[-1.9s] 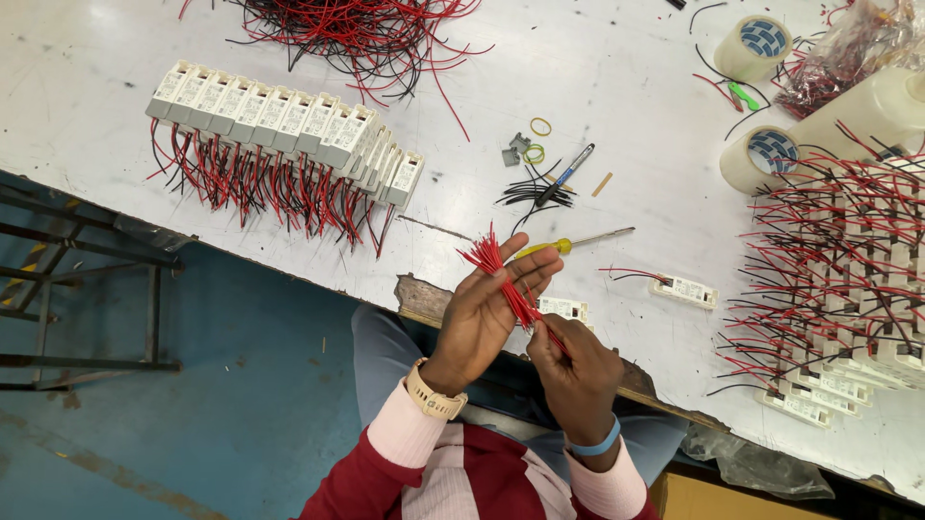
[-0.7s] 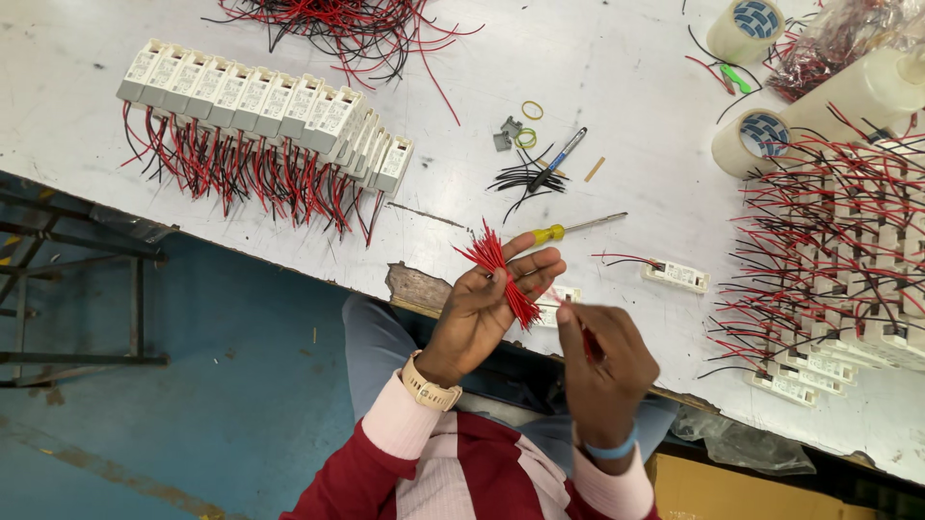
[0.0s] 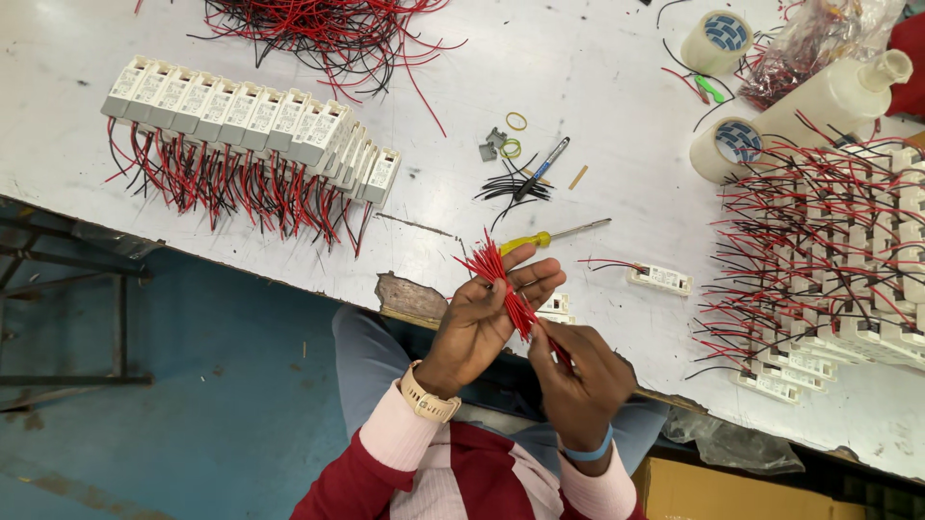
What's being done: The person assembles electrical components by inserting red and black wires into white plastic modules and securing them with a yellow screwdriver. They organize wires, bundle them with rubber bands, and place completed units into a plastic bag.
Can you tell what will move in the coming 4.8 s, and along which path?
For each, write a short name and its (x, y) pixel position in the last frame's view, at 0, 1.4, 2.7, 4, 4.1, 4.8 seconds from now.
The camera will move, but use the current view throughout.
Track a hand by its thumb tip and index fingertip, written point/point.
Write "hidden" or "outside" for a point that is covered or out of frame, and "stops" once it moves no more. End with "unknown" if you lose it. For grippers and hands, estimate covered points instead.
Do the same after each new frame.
bundle of short red wires: (504, 289) (519, 303) (522, 302) (527, 306) (525, 306) (536, 338)
left hand: (499, 280)/(531, 248) (520, 298)/(553, 271) (522, 296)/(551, 272) (527, 301)/(554, 281) (525, 299)/(554, 281) (541, 314)/(577, 315)
right hand: (537, 326)/(545, 318) (541, 340)/(541, 325) (539, 336)/(547, 333) (537, 336)/(544, 322) (535, 335)/(547, 320) (578, 248)/(540, 256)

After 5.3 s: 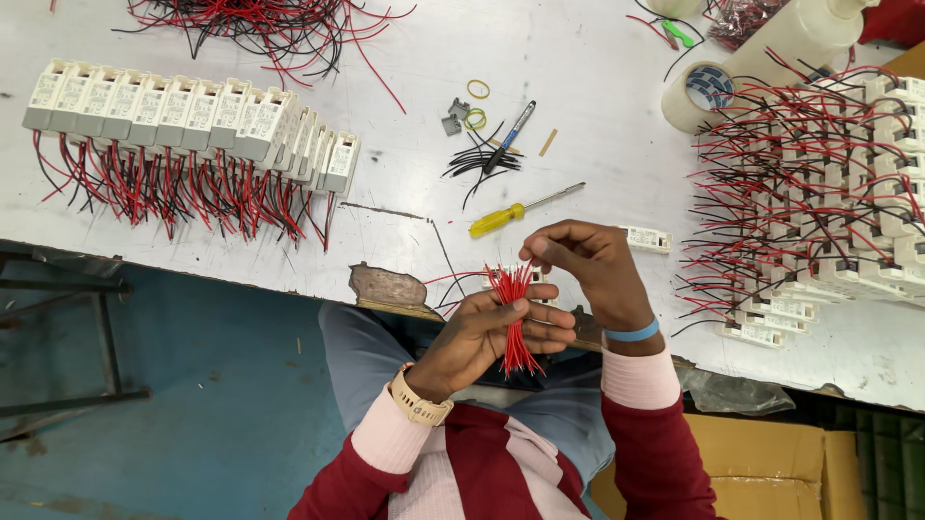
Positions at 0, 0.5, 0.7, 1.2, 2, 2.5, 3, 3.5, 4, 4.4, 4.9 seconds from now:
bundle of short red wires: (513, 318) (515, 319) (516, 322) (520, 339) (509, 317) (487, 280) (488, 285) (494, 289) (510, 299) (490, 282) (478, 250)
left hand: (519, 296)/(553, 291) (522, 297)/(554, 295) (525, 301)/(554, 306) (533, 304)/(558, 315) (510, 284)/(534, 278) (467, 253)/(491, 239) (480, 261)/(500, 243) (482, 260)/(509, 244) (495, 266)/(507, 267) (474, 259)/(492, 271) (472, 257)/(507, 258)
right hand: (536, 246)/(527, 240) (536, 257)/(534, 240) (532, 270)/(526, 254) (512, 270)/(493, 268) (536, 234)/(513, 220) (531, 319)/(524, 308) (520, 325)/(521, 314) (523, 314)/(526, 315) (601, 291)/(553, 262) (567, 269)/(544, 254) (497, 292)/(494, 279)

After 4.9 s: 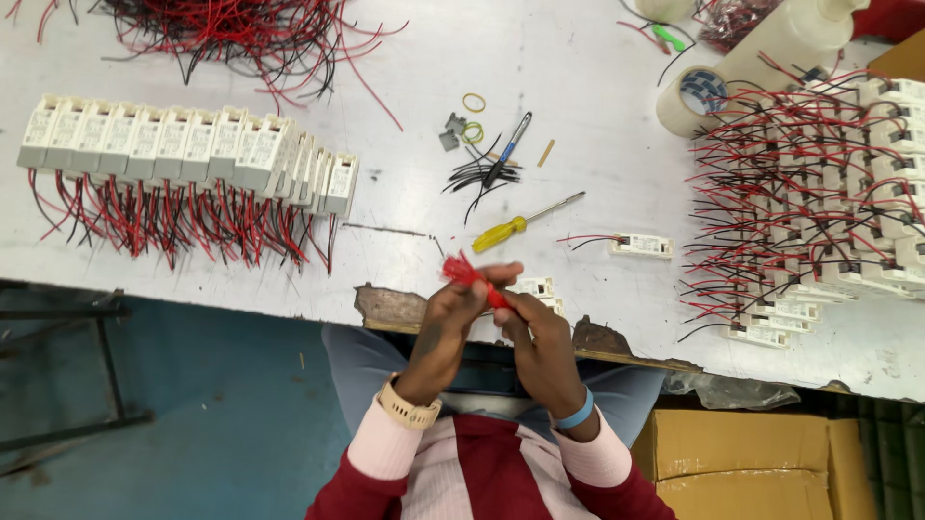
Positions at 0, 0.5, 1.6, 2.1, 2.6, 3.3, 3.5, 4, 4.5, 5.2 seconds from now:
bundle of short red wires: (480, 285) (568, 142) outside stops
bunch of short black wires: (483, 173) (483, 173) (483, 173) (483, 173) (448, 168) (447, 168) (445, 176) (451, 181) (469, 168) (493, 203)
black marker pen: (507, 149) (507, 149) (507, 149) (531, 129) (564, 179) stops
left hand: (472, 284)/(506, 281) (442, 297)/(441, 284) (466, 279)/(463, 275) (462, 274)/(459, 272) (460, 270)/(457, 268) (455, 267)/(453, 267) (456, 268)/(453, 267) (456, 268)/(453, 267) (455, 204)/(453, 193) (500, 198)/(498, 199)
right hand: (498, 314)/(494, 301) (590, 176)/(574, 176) (512, 199)/(500, 180) (542, 133)/(536, 131) (487, 170)/(474, 169) (478, 185)/(480, 144) (479, 179)/(481, 162) (482, 174)/(488, 162) (499, 136)/(493, 150) (499, 175)/(491, 182)

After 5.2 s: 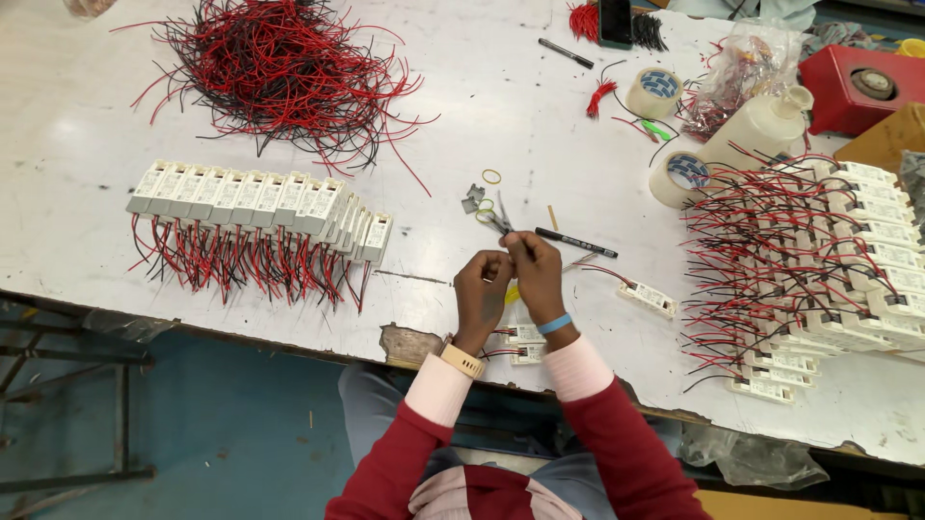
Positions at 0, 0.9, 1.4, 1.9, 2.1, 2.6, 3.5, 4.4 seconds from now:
bunch of short black wires: (504, 228) (486, 285) (437, 274) (460, 292) (473, 298) (482, 306) (486, 310) (510, 322)
small tan and white strip: hidden hidden (497, 263) (479, 278) stops
left hand: (509, 260)/(508, 262) (489, 280)/(501, 280) (423, 260)/(437, 262) (466, 287)/(474, 278) (486, 299)/(491, 287) (496, 314)/(508, 306) (483, 310)/(508, 321) (501, 336)/(523, 319)
right hand: (509, 240)/(502, 247) (495, 283)/(478, 289) (515, 255)/(512, 245) (575, 273)/(555, 247) (580, 276)/(560, 251) (526, 259)/(491, 253) (508, 275)/(497, 262) (519, 338)/(511, 347)

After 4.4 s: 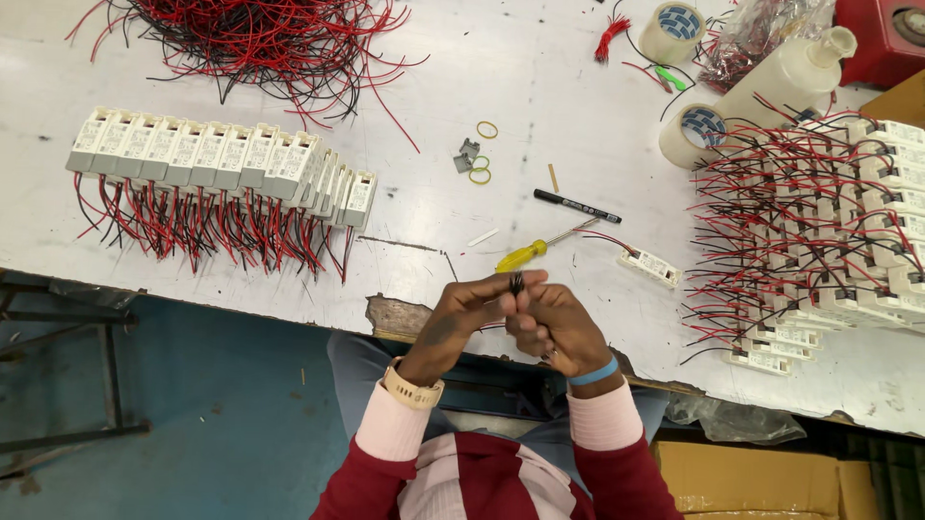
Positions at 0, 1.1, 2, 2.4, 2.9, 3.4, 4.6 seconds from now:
bunch of short black wires: (516, 286) (413, 270) (501, 291) (523, 357) (538, 353) (553, 349) (546, 317)
yellow-green rubber band: (480, 163) (480, 163) (514, 276) (577, 337) (577, 329) (585, 344) (575, 346)
left hand: (506, 301)/(529, 282) (419, 273)/(418, 275) (501, 284)/(514, 294) (525, 374)/(523, 389) (548, 370)/(543, 351) (542, 355)/(556, 338) (540, 314)/(545, 307)
right hand: (523, 299)/(514, 310) (502, 191)/(495, 190) (522, 279)/(517, 279) (588, 305)/(570, 321) (567, 318)/(563, 322) (594, 317)/(589, 335) (568, 389)/(574, 377)

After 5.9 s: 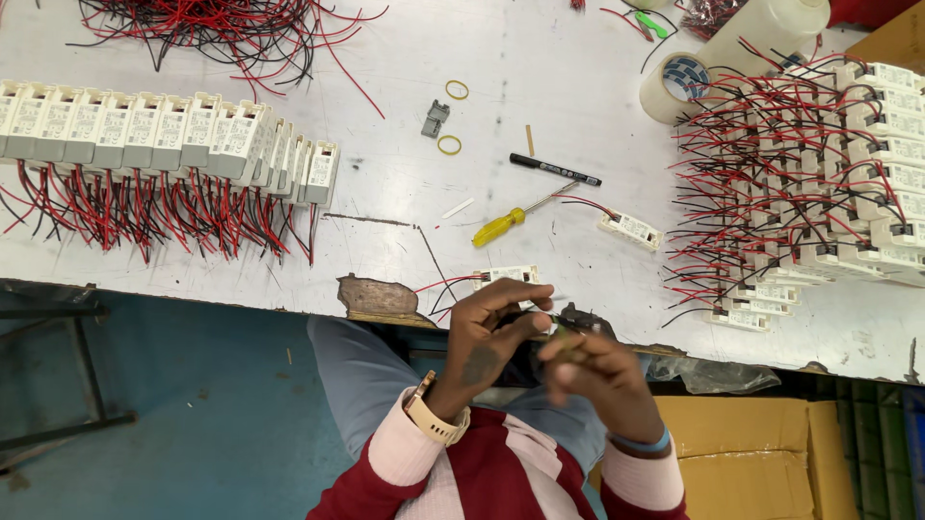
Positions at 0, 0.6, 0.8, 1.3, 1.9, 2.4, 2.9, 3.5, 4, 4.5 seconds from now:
bunch of short black wires: (529, 309) (527, 295) (533, 291) (532, 296) (531, 303) (547, 303) (537, 313) (545, 304) (500, 262) hidden
yellow-green rubber band: (567, 347) (622, 313) (605, 295) (547, 294) (538, 338) (538, 332) (531, 341) (524, 335) (513, 345) (572, 307)
left hand: (547, 318)/(550, 290) (520, 290)/(524, 284) (522, 303)/(533, 279) (534, 302)/(533, 306) (514, 295)/(519, 302) (537, 302)/(548, 304) (511, 298)/(533, 308) (537, 300)/(545, 314) (502, 266)/(508, 274) (545, 345)/(544, 348)
right hand: (563, 367)/(542, 355) (602, 319)/(615, 272) (558, 322)/(584, 269) (532, 321)/(539, 297) (544, 340)/(530, 338) (533, 338)/(535, 315) (529, 342)/(532, 326) (537, 347)/(531, 341) (521, 365)/(547, 323) (536, 351)/(550, 294)

